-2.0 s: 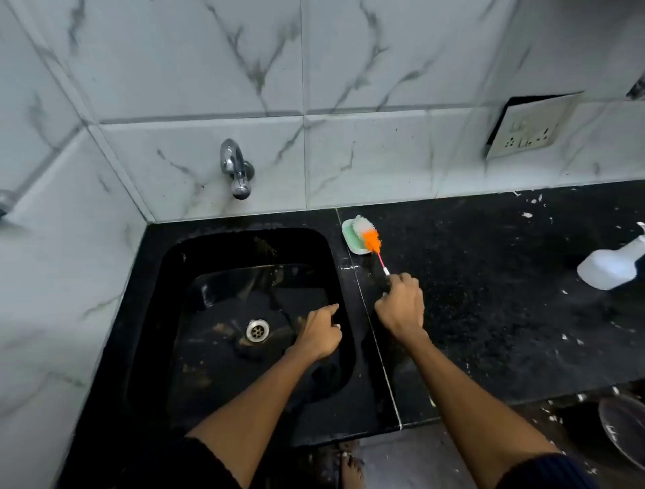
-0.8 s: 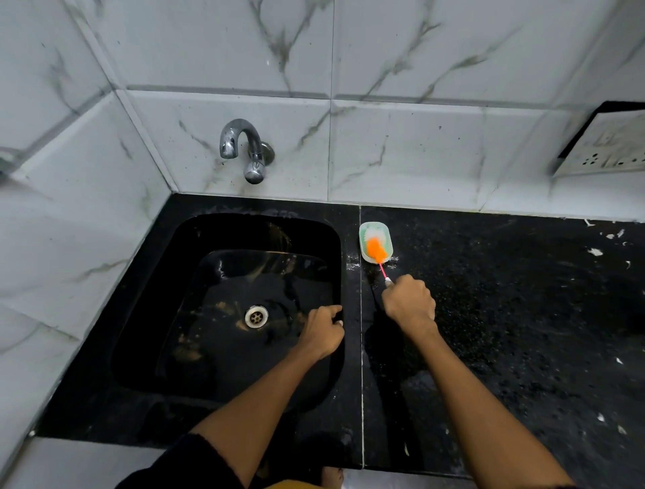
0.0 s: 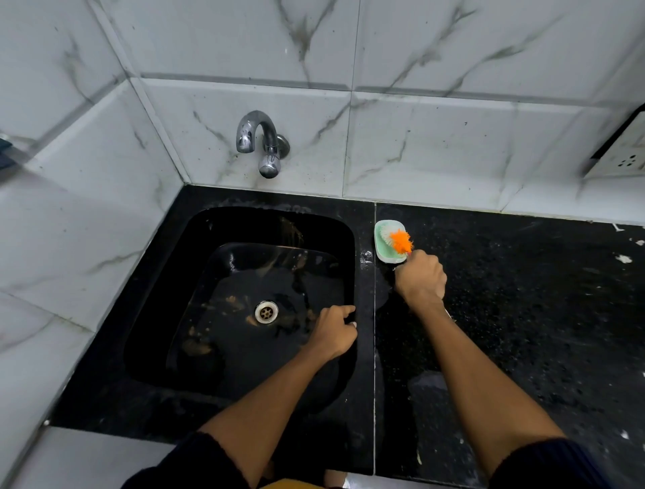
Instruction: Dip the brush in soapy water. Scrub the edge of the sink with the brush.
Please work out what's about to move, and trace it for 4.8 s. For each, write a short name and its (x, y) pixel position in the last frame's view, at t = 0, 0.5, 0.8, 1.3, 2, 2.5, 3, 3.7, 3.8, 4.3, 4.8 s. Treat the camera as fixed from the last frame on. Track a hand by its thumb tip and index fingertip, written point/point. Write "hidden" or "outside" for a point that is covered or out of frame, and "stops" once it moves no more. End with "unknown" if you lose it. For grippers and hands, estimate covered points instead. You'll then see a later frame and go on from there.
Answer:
orange and white bottle brush: (418, 271) (416, 276) (416, 274) (391, 312) (322, 374) (321, 378) (297, 399) (226, 383) (202, 378) (197, 327) (218, 301)
left hand: (352, 324)/(351, 306) (349, 326)/(349, 305) (341, 335)/(341, 315) (283, 396)/(288, 382) (256, 393)/(254, 375) (240, 392)/(229, 381) (181, 406)/(161, 396) (176, 408)/(146, 389) (171, 409)/(147, 390) (165, 391)/(138, 379) (162, 377)/(124, 362)
right hand: (409, 268)/(412, 267) (408, 272)/(412, 274) (411, 269)/(411, 274) (382, 308)/(384, 306) (307, 380)/(312, 388) (300, 394)/(305, 396) (273, 417)/(275, 411) (210, 396)/(214, 396) (179, 391)/(184, 388) (188, 331)/(182, 328) (213, 304)/(213, 302)

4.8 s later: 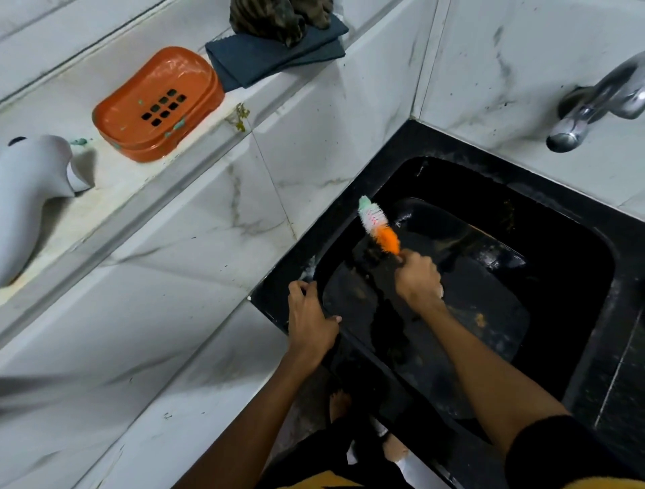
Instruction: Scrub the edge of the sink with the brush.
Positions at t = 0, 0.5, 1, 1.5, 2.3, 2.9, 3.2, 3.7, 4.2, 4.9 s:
orange and white bottle brush: (408, 265) (389, 307) (406, 270) (432, 234) (434, 227) (475, 204) (470, 220) (466, 237) (478, 239) (538, 277)
left hand: (342, 315)/(315, 282) (322, 313)/(301, 293) (327, 306)/(317, 280) (340, 276)/(331, 241) (369, 236)/(359, 201) (373, 223)/(370, 187) (380, 217)/(377, 182) (388, 212)/(385, 177) (397, 210)/(393, 175) (422, 222)/(413, 184)
right hand: (403, 267)/(401, 264) (379, 311)/(373, 298) (395, 267)/(395, 259) (422, 229)/(421, 226) (426, 223)/(423, 219) (469, 204)/(466, 204) (468, 217)/(463, 215) (470, 232)/(464, 231) (482, 234)/(475, 232) (541, 272)/(538, 270)

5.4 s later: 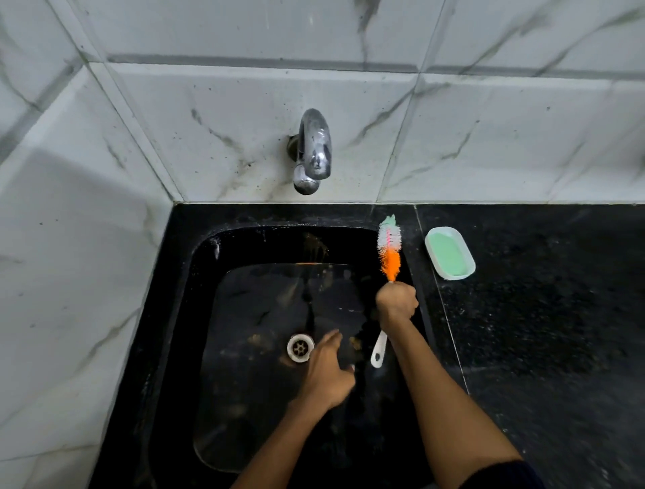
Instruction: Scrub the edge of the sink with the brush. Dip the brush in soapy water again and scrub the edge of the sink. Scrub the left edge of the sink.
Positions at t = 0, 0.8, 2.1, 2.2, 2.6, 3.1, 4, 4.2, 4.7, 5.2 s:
orange and white bottle brush: (390, 293) (382, 287) (453, 275) (457, 301) (463, 345) (464, 431) (368, 461) (384, 448) (198, 375) (230, 286)
left hand: (349, 365)/(339, 330) (386, 443)/(367, 393) (375, 436)/(352, 385) (371, 435)/(351, 385) (369, 441)/(353, 394) (352, 444)/(350, 437) (256, 457)/(253, 429) outside/(197, 464) outside/(147, 472) (171, 479)/(152, 440)
right hand: (389, 288)/(384, 288) (379, 280)/(375, 279) (441, 277)/(441, 279) (450, 302)/(448, 300) (451, 354)/(449, 348) (460, 447)/(440, 437) (346, 488)/(353, 485) (361, 483)/(365, 477) (178, 396)/(179, 379) (211, 287)/(211, 287)

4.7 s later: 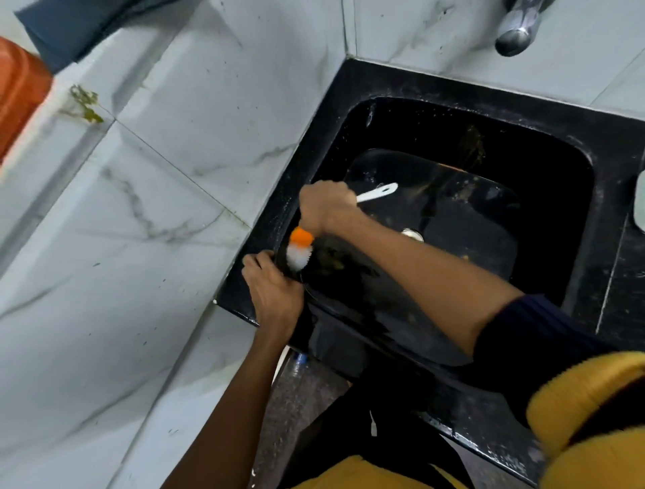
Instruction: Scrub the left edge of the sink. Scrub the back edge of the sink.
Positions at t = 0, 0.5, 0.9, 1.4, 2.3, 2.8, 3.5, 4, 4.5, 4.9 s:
orange and white bottle brush: (328, 209) (375, 148) (350, 192) (358, 201) (336, 218) (336, 232) (318, 250) (324, 244) (372, 178) (422, 162)
left hand: (285, 283)/(275, 260) (288, 273)/(283, 242) (286, 258)/(290, 227) (293, 234)/(301, 209) (295, 196)/(304, 177) (295, 198)/(305, 177) (293, 196)/(305, 178) (295, 199)/(304, 179) (315, 167)/(321, 142) (317, 172)/(323, 145)
right hand: (310, 216)/(313, 207) (359, 142)/(358, 143) (333, 184)/(333, 185) (341, 191)/(344, 190) (330, 205)/(328, 210) (331, 229)/(329, 231) (311, 245)/(312, 251) (313, 238)/(316, 248) (369, 172)/(367, 171) (419, 158)/(417, 151)

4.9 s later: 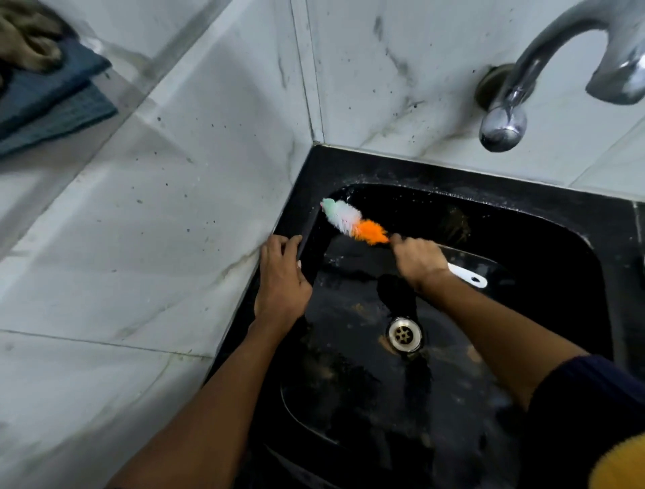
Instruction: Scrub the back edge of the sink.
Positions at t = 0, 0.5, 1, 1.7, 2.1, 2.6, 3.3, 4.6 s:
orange and white bottle brush: (407, 247) (413, 219) (430, 222) (466, 243) (487, 263) (509, 265) (508, 274) (480, 229)
left hand: (292, 272)/(296, 241) (291, 270)/(297, 240) (292, 269)/(298, 239) (292, 270)/(299, 238) (291, 268)/(299, 238) (293, 266)/(300, 236) (292, 266)/(299, 236) (446, 448)/(454, 423)
right hand: (405, 244)/(400, 234) (412, 216)/(408, 214) (430, 231)/(427, 222) (465, 249)/(464, 246) (482, 266)/(481, 263) (503, 268)/(500, 264) (495, 270)/(501, 273) (475, 231)/(474, 228)

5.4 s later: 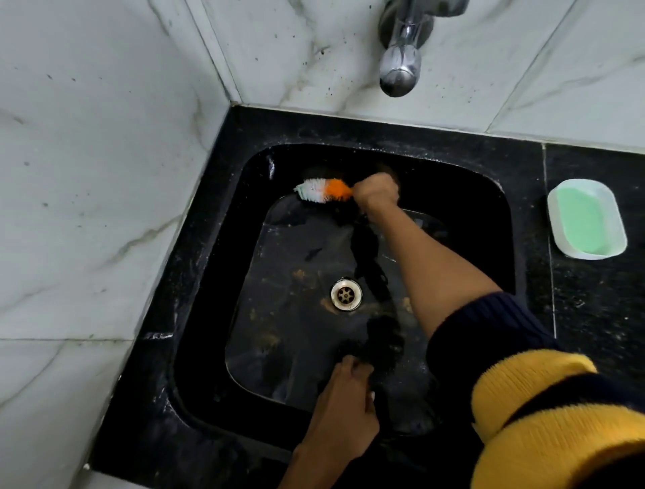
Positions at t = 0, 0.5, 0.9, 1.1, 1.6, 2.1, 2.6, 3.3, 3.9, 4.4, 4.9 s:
orange and white bottle brush: (365, 195) (425, 166) (456, 174) (412, 180) (409, 204) (463, 161) (440, 164) (417, 182) (448, 168) (460, 157) (491, 169)
left hand: (369, 389)/(373, 362) (370, 398)/(376, 373) (371, 396)/(374, 374) (365, 392)/(368, 372) (367, 394)/(370, 369) (370, 395)/(374, 368) (376, 398)/(375, 371) (377, 396)/(374, 371) (376, 395)/(374, 368) (378, 399)/(376, 369) (380, 398)/(376, 367)
right hand: (356, 190)/(363, 194) (409, 158)/(419, 153) (440, 161)/(441, 160) (400, 170)/(405, 165) (412, 193)/(398, 190) (445, 161)/(451, 170) (415, 175)/(426, 169) (413, 191)/(416, 184) (417, 179)/(430, 177) (431, 170)/(437, 169) (461, 188)/(471, 178)

